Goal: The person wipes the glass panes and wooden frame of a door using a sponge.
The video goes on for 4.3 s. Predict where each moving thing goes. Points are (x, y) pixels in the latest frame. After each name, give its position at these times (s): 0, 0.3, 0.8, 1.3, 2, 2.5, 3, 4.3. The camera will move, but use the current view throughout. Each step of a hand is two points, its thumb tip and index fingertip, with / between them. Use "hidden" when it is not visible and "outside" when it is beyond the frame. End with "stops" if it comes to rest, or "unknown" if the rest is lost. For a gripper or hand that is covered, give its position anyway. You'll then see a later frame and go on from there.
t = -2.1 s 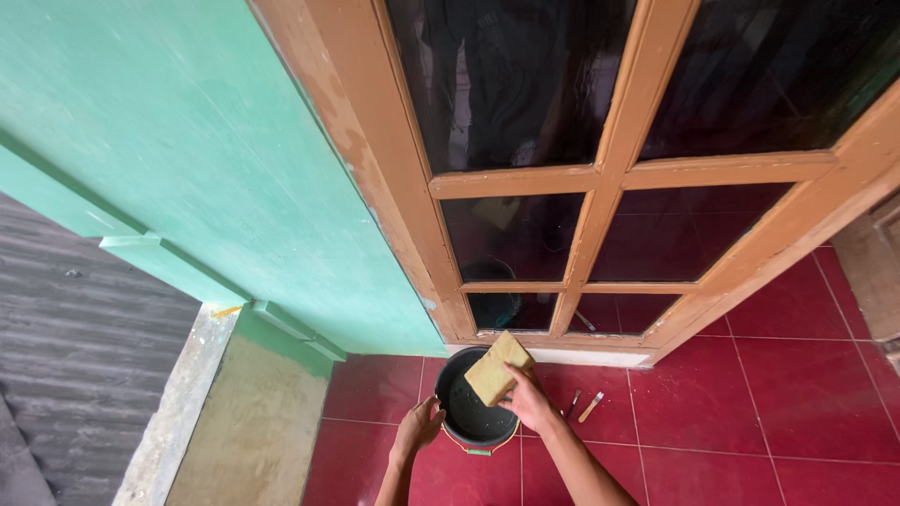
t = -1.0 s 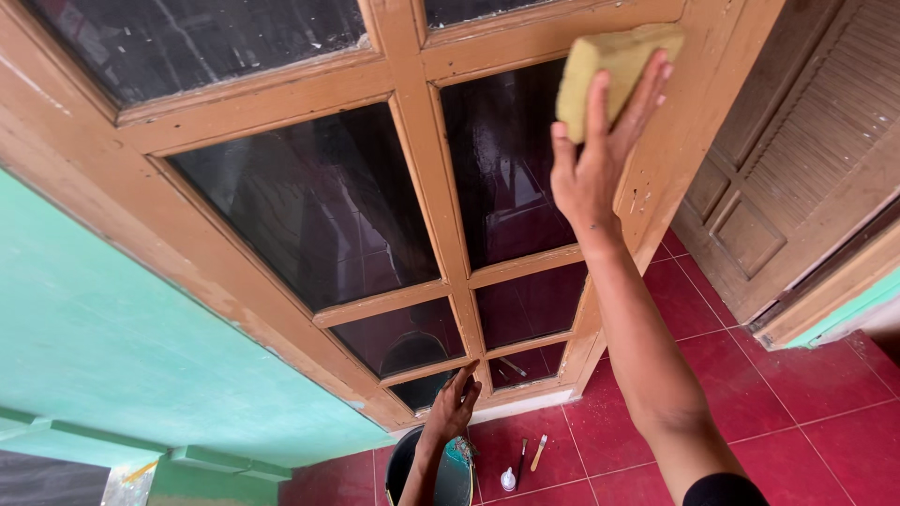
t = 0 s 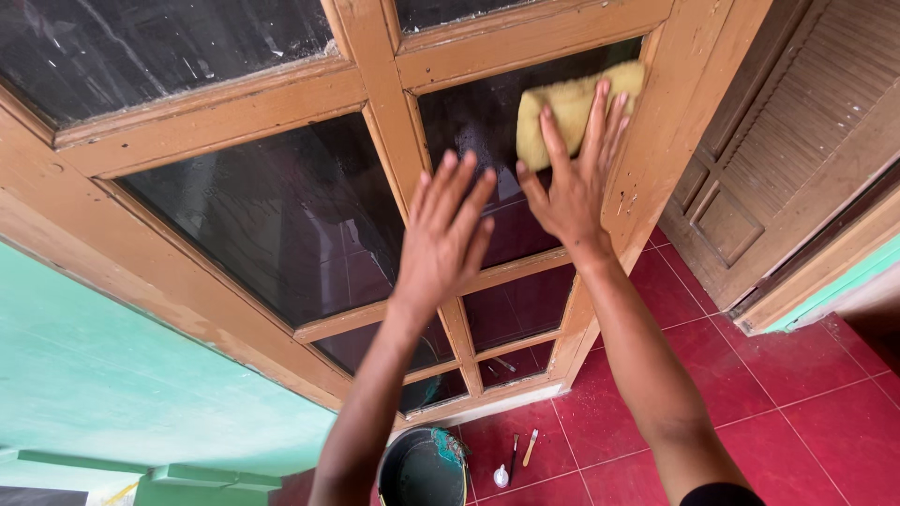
yellow sponge: (578, 112) (581, 82) (585, 100) (562, 202) (567, 227) (570, 228) (503, 254) (520, 88)
left hand: (487, 222)/(488, 172) (483, 149)/(511, 86) (409, 156)/(433, 90) (424, 160)/(446, 101) (438, 185)/(464, 114) (437, 190)/(465, 114) (434, 196)/(474, 112) (428, 195)/(437, 89)
right hand: (518, 161)/(546, 109) (518, 128)/(552, 75) (532, 142)/(560, 92) (525, 230)/(535, 197) (528, 249)/(540, 224) (532, 251)/(547, 226) (471, 279)/(480, 252) (459, 120)/(493, 79)

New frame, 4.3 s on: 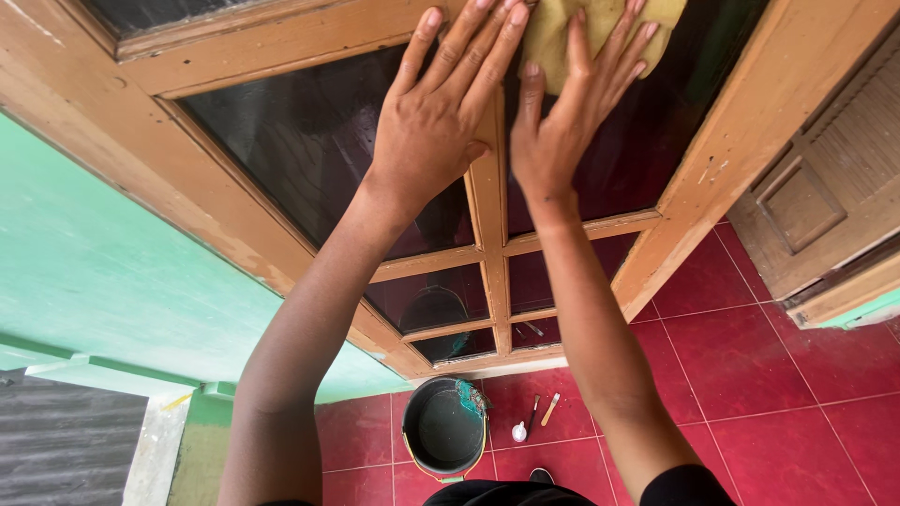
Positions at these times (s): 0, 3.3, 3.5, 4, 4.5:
yellow sponge: (602, 35) (508, 43) (539, 27) (531, 31) (606, 122)
left hand: (480, 148)/(511, 25) (405, 33)/(428, 26) (378, 39)/(391, 30) (498, 91)/(496, 21) (597, 152)/(627, 91)
right hand: (526, 68)/(573, 22) (472, 76)/(477, 33) (493, 46)/outside (498, 47)/(502, 7) unknown

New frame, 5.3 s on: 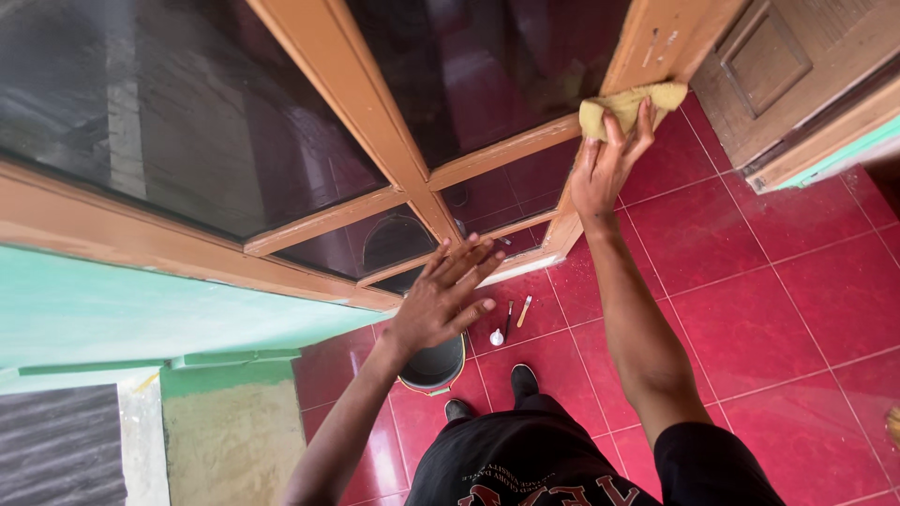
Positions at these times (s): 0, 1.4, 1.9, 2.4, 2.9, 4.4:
yellow sponge: (630, 110) outside outside outside hidden (384, 208)
left hand: (494, 305)/(500, 253) (417, 347)/(413, 302) (384, 354)/(378, 312) (340, 370)/(334, 328) (300, 393)/(297, 351) (371, 397)/(376, 355)
right hand: (591, 134)/(603, 112) (337, 52)/(307, 1) outside outside unknown

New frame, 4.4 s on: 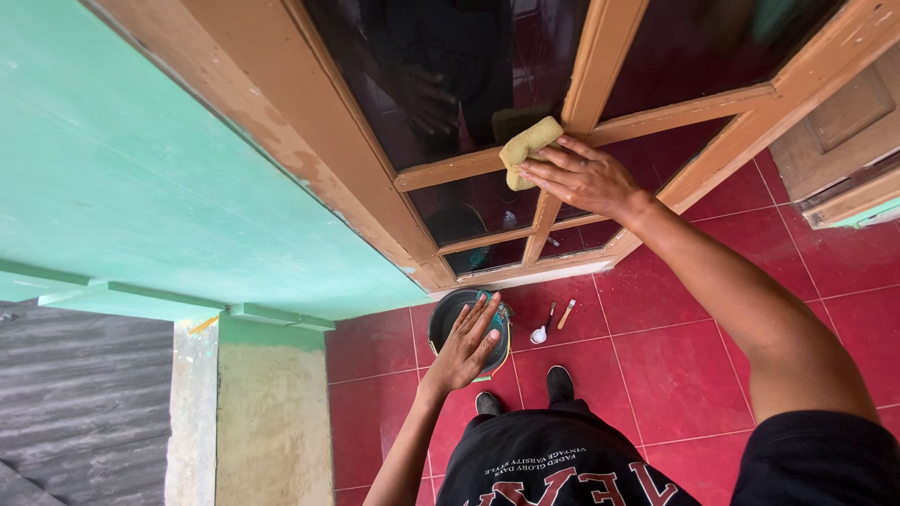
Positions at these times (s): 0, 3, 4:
yellow sponge: (532, 150) outside hidden
left hand: (496, 332)/(496, 295) (561, 321)/(554, 289) (572, 315)/(567, 285)
right hand: (549, 179)/(522, 174) outside unknown

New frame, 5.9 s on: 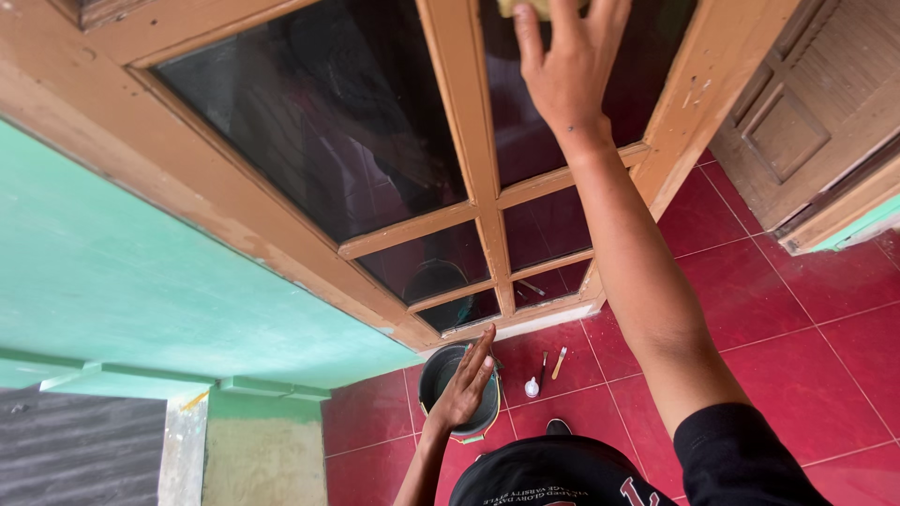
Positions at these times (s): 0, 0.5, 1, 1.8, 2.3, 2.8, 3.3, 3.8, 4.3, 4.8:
yellow sponge: (540, 7) (639, 36) (630, 131) (591, 141) (567, 147) (588, 140) (609, 134) (478, 182) (403, 204) (346, 222)
left hand: (488, 360)/(490, 327) (490, 359)/(495, 330) (490, 361)/(491, 331) (484, 358)/(486, 328) (494, 357)/(495, 328) (502, 353)/(503, 324) (510, 358)/(506, 327) (429, 326)/(424, 303) (336, 269)/(307, 239) (258, 265)/(221, 235)
right hand: (527, 13)/outside (631, 43)/(660, 10) (597, 156)/(614, 136) unknown

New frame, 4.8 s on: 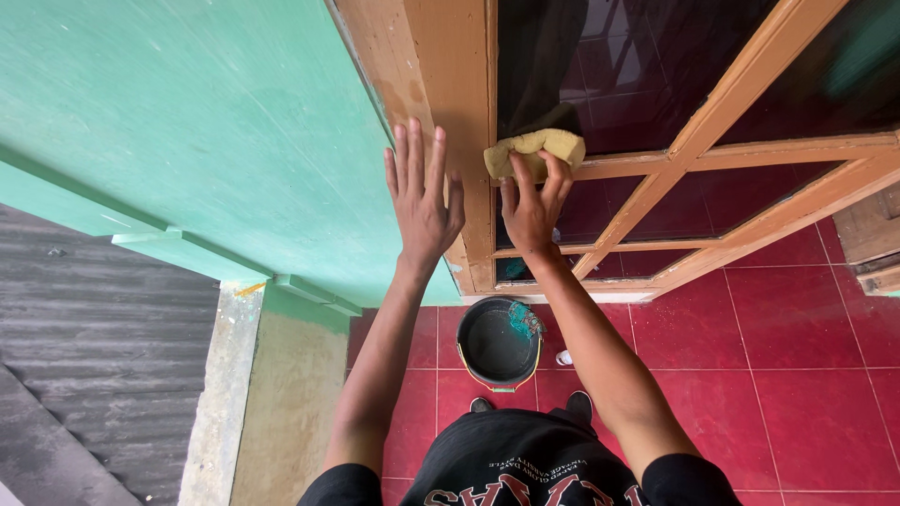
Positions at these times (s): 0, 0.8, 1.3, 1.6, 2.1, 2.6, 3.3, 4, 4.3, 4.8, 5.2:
yellow sponge: (534, 153) outside outside outside outside outside (640, 135) (542, 108) outside outside outside
left hand: (452, 174)/(439, 129) (459, 155)/(407, 111) (460, 157)/(402, 108) (461, 163)/(406, 110) (461, 160)/(413, 103) stops
right hand: (509, 177)/(519, 154) outside outside outside outside (657, 36)/outside (600, 158)/(631, 133) (506, 131)/(524, 100) outside outside outside

